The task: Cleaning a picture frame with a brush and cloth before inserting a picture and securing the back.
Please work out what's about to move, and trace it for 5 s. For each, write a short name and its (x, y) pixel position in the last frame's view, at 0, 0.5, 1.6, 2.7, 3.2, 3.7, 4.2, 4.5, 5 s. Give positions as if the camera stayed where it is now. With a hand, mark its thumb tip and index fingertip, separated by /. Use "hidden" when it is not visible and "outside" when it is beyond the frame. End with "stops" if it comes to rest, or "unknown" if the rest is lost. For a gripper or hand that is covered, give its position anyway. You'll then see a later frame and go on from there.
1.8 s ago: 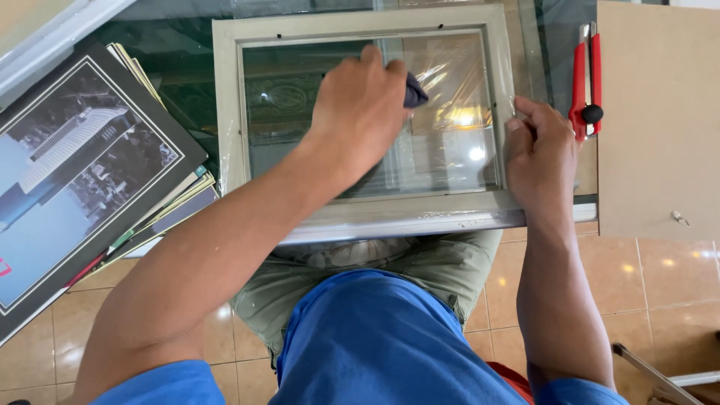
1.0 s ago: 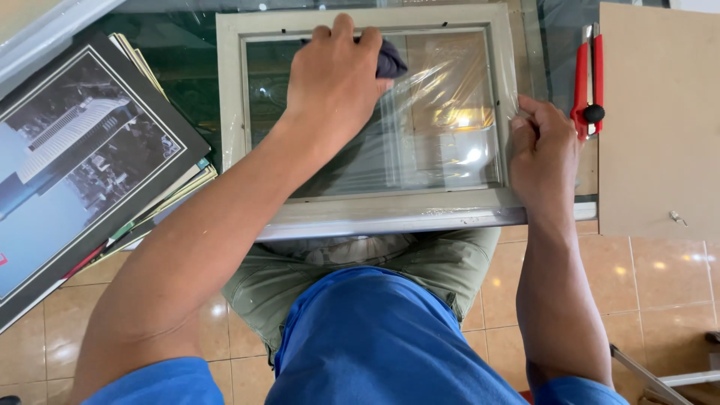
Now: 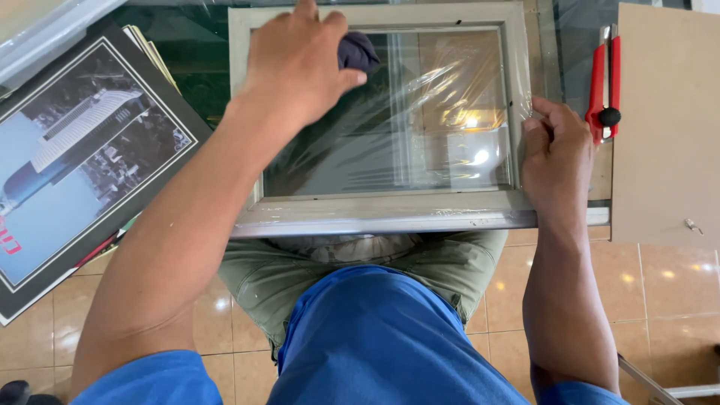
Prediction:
dark navy cloth: (354, 52) (346, 161) (289, 186) outside outside stops
crumpled white cloth: hidden hidden outside outside outside outside (458, 54) (362, 53) (382, 162)
left hand: (353, 71)/(331, 34) (341, 183)/(352, 140) (294, 219)/(223, 177) (304, 220)/(208, 153) (296, 220)/(214, 155) (285, 224)/(207, 162) (318, 217)/(231, 149) (315, 219)/(237, 151) (312, 220)/(240, 156)
right hand: (535, 126)/(533, 103) (541, 127)/(544, 104) (317, 195)/(272, 167) outside outside outside (490, 66)/(478, 51) (399, 69)/(380, 59) (426, 163)/(396, 151)

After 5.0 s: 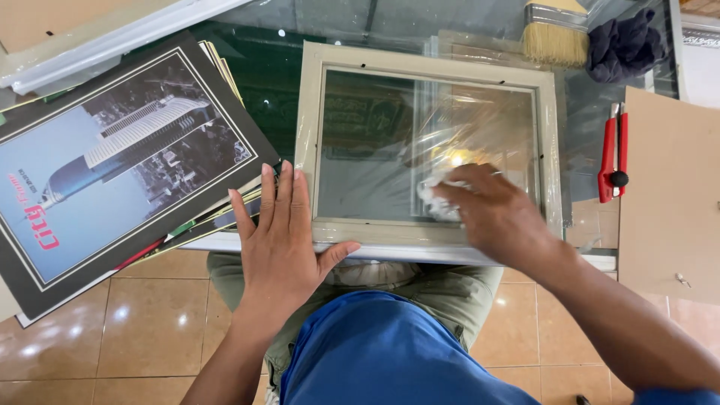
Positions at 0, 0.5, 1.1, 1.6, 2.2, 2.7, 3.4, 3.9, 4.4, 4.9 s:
crumpled white cloth: (440, 198) (377, 165) (389, 96) (322, 85) (327, 203) (475, 203) (360, 176) (367, 85) (518, 103) (513, 107)
left hand: (360, 243)/(295, 175) (359, 244)/(292, 175) (356, 243)/(291, 175) (352, 241)/(291, 177) (346, 244)/(291, 181) (344, 240)/(289, 179) (347, 242)/(294, 179) (347, 241)/(295, 182) (348, 244)/(297, 184) (469, 329)/(486, 258)
right hand: (463, 199)/(437, 185) (402, 178)/(377, 160) (413, 104)/(393, 93) (353, 101)/(318, 79) (349, 210)/(321, 200) (507, 208)/(458, 211) (392, 180)/(353, 174) (393, 102)/(365, 82) (523, 119)/(505, 96) (527, 121)/(504, 94)

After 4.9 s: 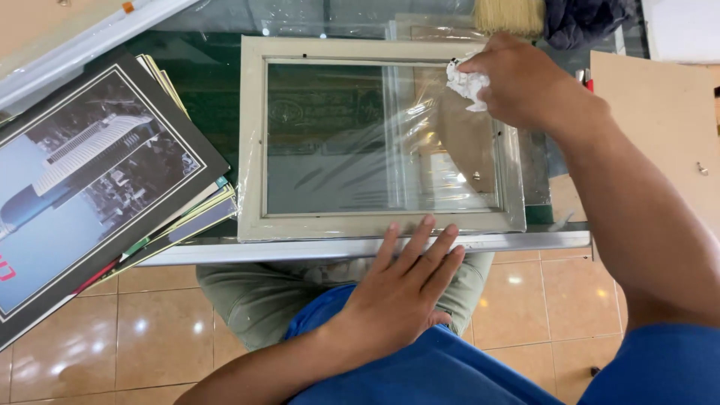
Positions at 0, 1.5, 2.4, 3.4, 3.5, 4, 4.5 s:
crumpled white cloth: (466, 82) (415, 186) (374, 181) (302, 80) (295, 100) (277, 89) (269, 191)
left hand: (445, 317)/(452, 243) (418, 305)/(417, 234) (410, 312)/(388, 238) (359, 306)/(312, 239) (354, 306)/(310, 237) (354, 302)/(313, 235) (350, 300)/(313, 235)
right hand: (491, 95)/(466, 70) (431, 185)/(409, 169) (392, 183)/(370, 172) (325, 88)/(307, 77) (321, 115)/(300, 105) (303, 96)/(286, 86) (303, 199)/(271, 182)

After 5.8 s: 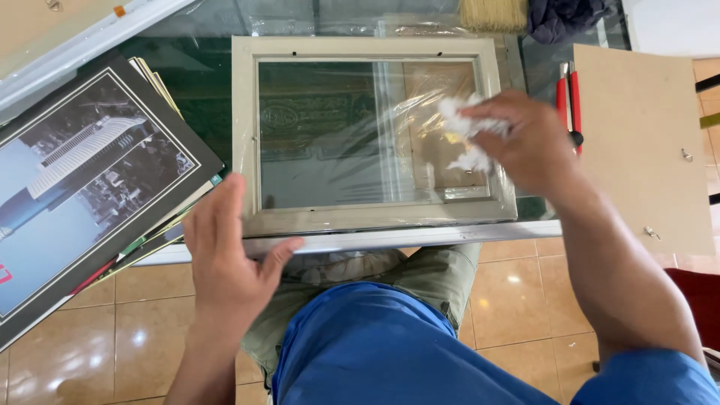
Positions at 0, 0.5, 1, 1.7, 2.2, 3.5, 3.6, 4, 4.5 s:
crumpled white cloth: (468, 128) (501, 51) outside outside outside outside outside hidden hidden
wide paintbrush with orange-tipped handle: (493, 12) (493, 12) (493, 12) outside (415, 33) (288, 61) (288, 59) (516, 51) (282, 124)
left hand: (305, 238)/(242, 179) (279, 207)/(221, 160) (273, 200)/(224, 162) (274, 202)/(218, 164) (320, 249)/(212, 159) (316, 244)/(222, 162) (314, 243)/(228, 166) (317, 246)/(230, 167) (321, 243)/(234, 170)

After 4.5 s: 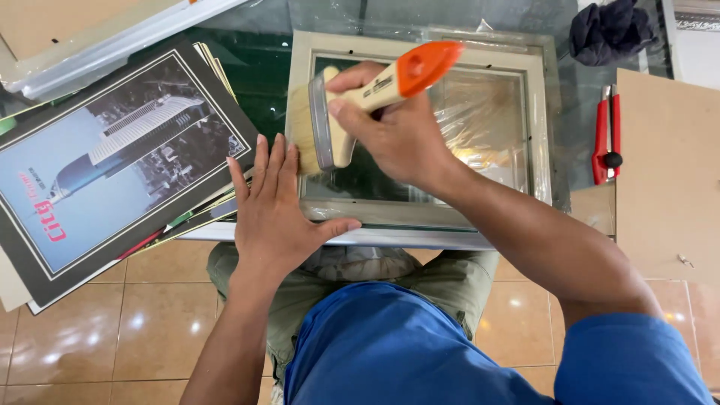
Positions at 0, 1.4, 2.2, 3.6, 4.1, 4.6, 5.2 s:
wide paintbrush with orange-tipped handle: (354, 107) (549, 163) (522, 88) (444, 148) (388, 55) (405, 117) (332, 190)
left hand: (362, 227)/(289, 149) (357, 224)/(283, 144) (450, 299)/(464, 223) (430, 287)/(420, 221) (409, 301)/(383, 221) (407, 292)/(380, 220) (368, 278)/(318, 214)
right hand: (353, 102)/(347, 88) (540, 167)/(533, 154) (507, 107)/(504, 82) (439, 168)/(433, 159) (396, 73)/(389, 47) (411, 127)/(391, 108) (349, 197)/(322, 173)

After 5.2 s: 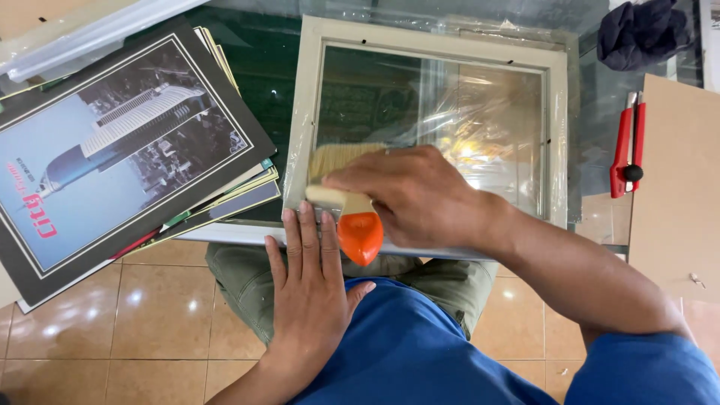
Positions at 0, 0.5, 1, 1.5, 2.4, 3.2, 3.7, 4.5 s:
wide paintbrush with orange-tipped handle: (343, 196) (422, 148) (701, 153) (473, 61) outside outside outside outside
left hand: (375, 284)/(327, 217) (360, 264)/(310, 202) (326, 209)/(281, 149) (315, 75)/(289, 33) (314, 72)/(299, 37) (309, 79)/(294, 47) (304, 80)/(289, 55) (290, 75)/(277, 60)
right hand: (361, 204)/(334, 177) (420, 167)/(416, 116) (671, 151)/(705, 105) (479, 57)/(475, 42) outside outside (608, 56)/(596, 35) (559, 123)/(574, 103)

